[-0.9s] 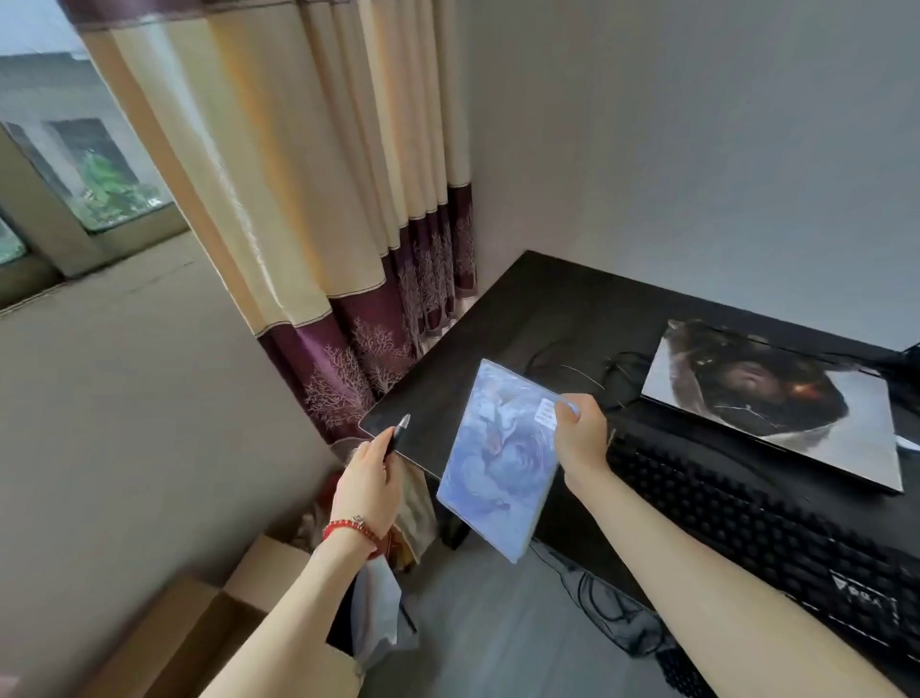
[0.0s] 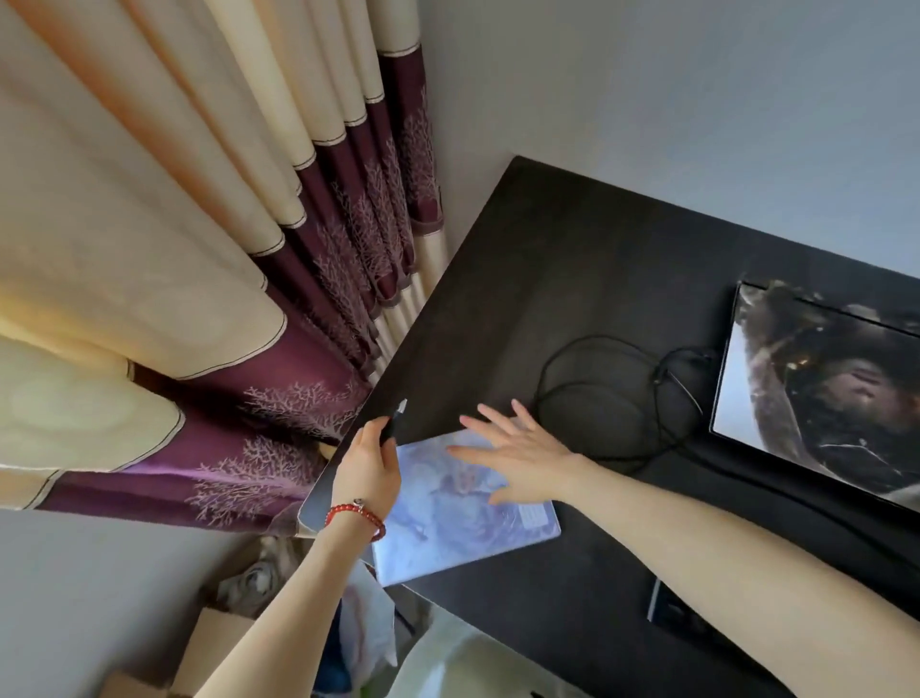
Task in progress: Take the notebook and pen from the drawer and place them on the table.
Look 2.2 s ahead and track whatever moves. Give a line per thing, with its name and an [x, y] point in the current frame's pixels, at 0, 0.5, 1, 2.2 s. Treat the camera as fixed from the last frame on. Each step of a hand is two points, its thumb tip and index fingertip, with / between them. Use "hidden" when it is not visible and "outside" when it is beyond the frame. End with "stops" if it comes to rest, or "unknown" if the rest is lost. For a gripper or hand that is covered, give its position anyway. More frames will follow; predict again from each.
blue illustrated notebook: [460, 504] [453, 483] [436, 482] [431, 471]
black pen: [390, 427] [390, 426] [401, 405] [493, 483]
left hand: [387, 440]/[384, 420] [393, 439]/[387, 419] [395, 417]/[398, 401] [471, 478]/[464, 406]
right hand: [488, 488]/[450, 440] [458, 492]/[491, 442] [475, 515]/[494, 466] [491, 495]/[503, 472]

